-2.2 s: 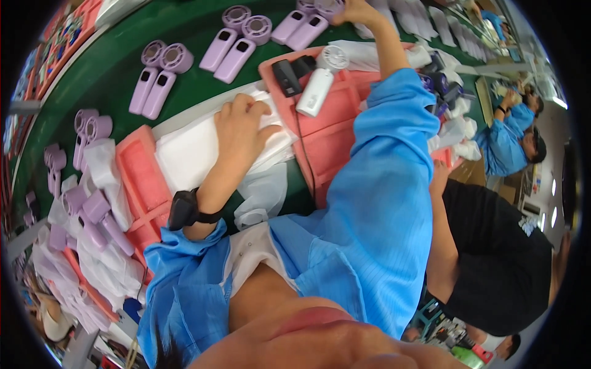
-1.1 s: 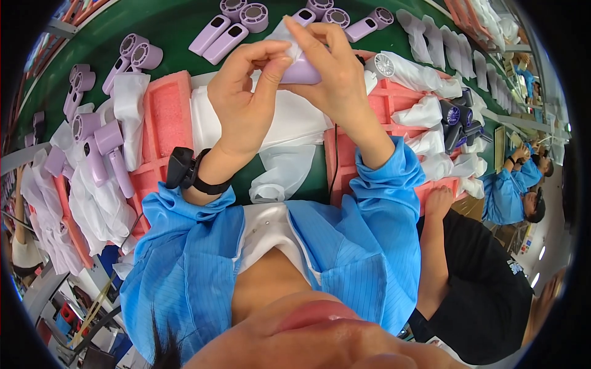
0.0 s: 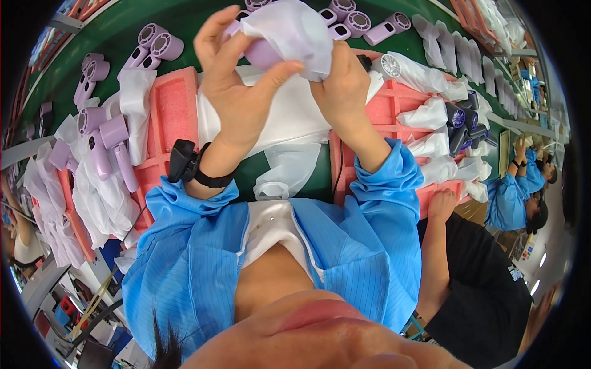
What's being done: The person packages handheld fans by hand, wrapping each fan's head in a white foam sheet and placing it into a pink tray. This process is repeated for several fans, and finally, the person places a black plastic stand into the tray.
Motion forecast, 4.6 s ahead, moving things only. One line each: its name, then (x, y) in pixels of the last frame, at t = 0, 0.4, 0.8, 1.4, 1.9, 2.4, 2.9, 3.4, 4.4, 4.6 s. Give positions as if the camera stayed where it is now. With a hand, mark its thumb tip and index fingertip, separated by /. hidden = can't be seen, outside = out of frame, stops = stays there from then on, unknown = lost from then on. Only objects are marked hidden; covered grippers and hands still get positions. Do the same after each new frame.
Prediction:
purple handheld fan: (282, 42) (303, 33) (364, 28) hidden hidden hidden hidden hidden hidden hidden
purple handheld fan: (386, 30) (386, 30) (386, 30) (401, 39) (376, 66) (320, 58) (295, 59) (333, 41) hidden hidden
purple handheld fan: (349, 27) (349, 27) (349, 27) (349, 27) (349, 27) (349, 27) (349, 27) (349, 27) (391, 38) (415, 48)
white foam sleeve: (294, 35) (304, 31) (360, 25) hidden hidden hidden hidden hidden hidden hidden
white foam sleeve: hidden hidden (274, 102) (261, 106) (301, 82) (288, 45) (284, 40) (324, 38) hidden hidden
white foam sleeve: hidden hidden hidden hidden hidden hidden hidden hidden (252, 106) (282, 96)
left hand: (297, 59)/(270, 30) (288, 57)/(272, 43) (288, 53)/(280, 53) (311, 102)/(303, 98) (307, 71)/(302, 70) (313, 84)/(317, 66) (307, 83)/(308, 38) (299, 70)/(286, 49) (309, 96)/(304, 92) (307, 83)/(302, 81)
right hand: (316, 65)/(327, 40) (308, 78)/(317, 50) (381, 44)/(380, 23) (412, 40)/(410, 26) (377, 73)/(380, 35) (299, 78)/(304, 24) (301, 89)/(314, 33) (310, 77)/(316, 53) (408, 42)/(410, 23) (433, 54)/(436, 29)

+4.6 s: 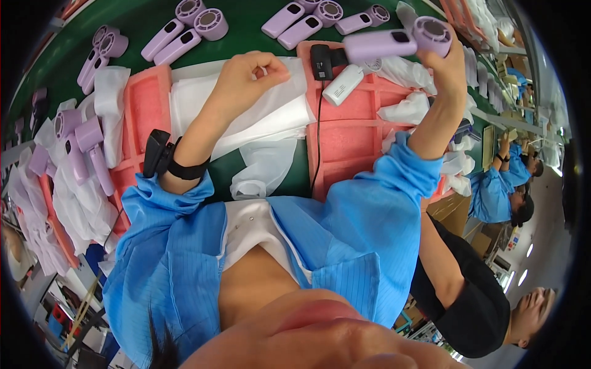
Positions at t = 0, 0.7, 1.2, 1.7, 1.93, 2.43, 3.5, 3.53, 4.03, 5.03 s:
purple handheld fan: (399, 43) (282, 42) (288, 59) (284, 47) (282, 62) (420, 27) (431, 41) stops
purple handheld fan: (361, 20) (361, 20) (361, 20) (361, 20) (361, 20) (361, 20) (310, 76) (312, 76) (299, 48) (281, 35)
white foam sleeve: (259, 92) (268, 40) (284, 41) (282, 44) (276, 55) (419, 25) (431, 41) stops
white foam sleeve: hidden hidden hidden hidden hidden (234, 99) (286, 80) (289, 79) (280, 35) (293, 27)
left hand: (284, 78)/(279, 77) (290, 84)/(299, 68) (292, 95)/(296, 40) (290, 74)/(275, 49) (255, 54)/(239, 41) (293, 106)/(290, 97) (265, 50)/(269, 46) (268, 52)/(271, 46) (290, 84)/(311, 51) (285, 62)/(255, 25)
right hand: (417, 50)/(422, 25) (280, 65)/(282, 20) (293, 88)/(315, 21) (292, 66)/(305, 35) (286, 83)/(292, 59) (407, 37)/(412, 25) (306, 91)/(309, 48) (308, 92)/(312, 49) (282, 57)/(293, 4) (304, 57)/(312, 27)

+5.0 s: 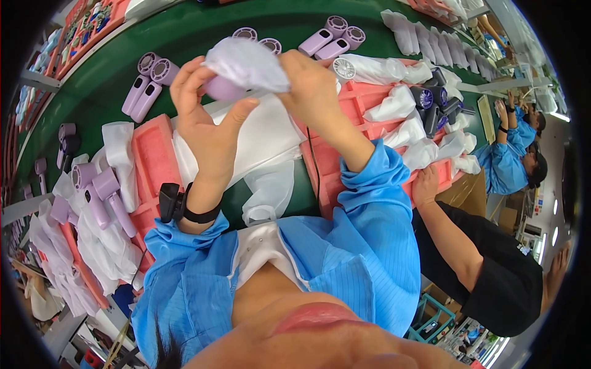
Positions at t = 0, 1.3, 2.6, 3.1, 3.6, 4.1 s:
purple handheld fan: (242, 72) (381, 19) (340, 30) stops
purple handheld fan: (339, 44) (339, 44) (243, 77) (222, 91) (241, 80) (257, 81)
white foam sleeve: (248, 63) (381, 19) (340, 30) stops
white foam sleeve: hidden (222, 138) (234, 74) (227, 70) (244, 76) (252, 77)
left hand: (254, 94)/(219, 69) (281, 124)/(273, 116) (254, 106)/(248, 82) (253, 103)/(234, 64) (259, 108)/(231, 92) (231, 97)/(220, 93)
right hand: (278, 82)/(276, 54) (375, 30)/(386, 23) (256, 103)/(235, 65) (265, 115)/(264, 53) (264, 90)/(274, 68) (266, 108)/(259, 85)

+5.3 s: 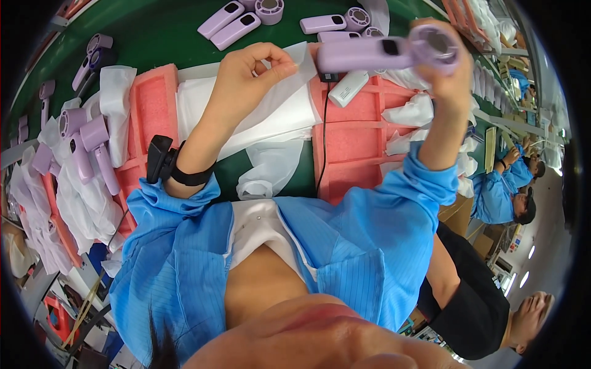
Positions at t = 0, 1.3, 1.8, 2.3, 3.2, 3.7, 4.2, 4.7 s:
purple handheld fan: (390, 53) (304, 24) (315, 39) (431, 43) stops
purple handheld fan: (349, 37) (349, 37) (349, 37) (349, 37) (284, 61) (325, 42) (306, 32) (288, 60)
white foam sleeve: (272, 83) (311, 19) (312, 36) (431, 43) stops
white foam sleeve: hidden hidden (257, 101) (229, 108) (254, 27) (312, 33) (316, 26) (284, 56)
left hand: (292, 71)/(288, 69) (278, 61)/(250, 31) (260, 46)/(249, 37) (293, 99)/(288, 91) (250, 39)/(255, 38) (300, 85)/(312, 45) (280, 62)/(254, 31) (246, 37)/(233, 30)
right hand: (414, 65)/(419, 23) (304, 57)/(313, 30) (322, 70)/(321, 56) (401, 44)/(409, 30) (281, 82)/(279, 27) (297, 58)/(332, 6) (309, 55)/(323, 30) (298, 73)/(298, 48)

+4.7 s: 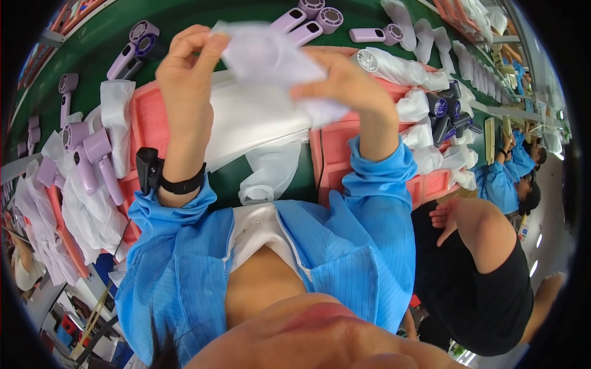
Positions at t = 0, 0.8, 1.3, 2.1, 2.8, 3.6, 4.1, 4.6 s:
purple handheld fan: (282, 66) (352, 8) (352, 8) (352, 8) (352, 8) hidden hidden hidden
purple handheld fan: (375, 35) (388, 35) (305, 53) (258, 65) (275, 66) hidden hidden hidden
purple handheld fan: (313, 28) (313, 28) (313, 28) (313, 28) (313, 28) (361, 40) (330, 63) (286, 60)
white foam sleeve: (275, 63) (352, 8) (352, 8) (352, 8) (352, 8) hidden hidden hidden
white foam sleeve: hidden (241, 109) (270, 53) (255, 47) (269, 60) hidden hidden hidden
white foam sleeve: hidden hidden hidden hidden hidden (233, 109) (290, 73) (267, 47)
left hand: (239, 45)/(227, 40) (290, 94)/(285, 91) (254, 52)/(255, 48) (290, 79)/(284, 37) (252, 52)/(237, 48) (291, 94)/(286, 91) (277, 68)/(275, 69) (279, 82)/(298, 62)
right hand: (292, 78)/(292, 54) (405, 44)/(406, 27) (305, 72)/(312, 17) (286, 86)/(299, 23) (289, 106)/(287, 78) (377, 46)/(375, 25) (327, 77)/(338, 33) (291, 69)/(290, 11)

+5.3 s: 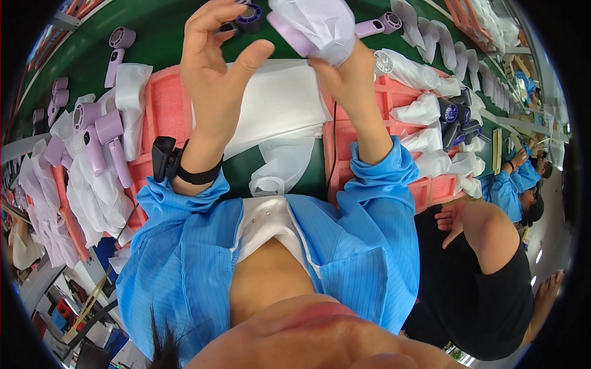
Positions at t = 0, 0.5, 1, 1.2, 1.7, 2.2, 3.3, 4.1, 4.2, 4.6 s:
purple handheld fan: (309, 28) (282, 35) (341, 23) stops
purple handheld fan: (377, 26) (377, 26) (377, 26) (388, 33) (365, 73) (309, 80) (327, 63) (355, 11) stops
white foam sleeve: (319, 23) (276, 30) (341, 23) stops
white foam sleeve: hidden (265, 103) (237, 104) (251, 101) (288, 74) (291, 41) (322, 51) (355, 11) stops
black plastic stand with strap: (355, 54) (355, 54) (355, 54) (355, 54) hidden hidden hidden (349, 58) (349, 57) (338, 58)
left hand: (296, 74)/(280, 25) (249, 33)/(227, 15) (303, 106)/(294, 95) (310, 99)/(302, 95) (292, 70)/(289, 65) (291, 67)/(293, 46) (285, 63)/(267, 52) (298, 67)/(294, 60) (299, 67)/(295, 61) (307, 65)/(299, 54)
right hand: (298, 72)/(308, 41) (293, 68)/(292, 49) (380, 16)/(376, 10) (400, 36)/(401, 24) (373, 71)/(384, 40) (295, 72)/(297, 35) (299, 75)/(316, 51) (359, 61)/(348, 42) (360, 63)/(348, 44) (350, 65)/(345, 45)

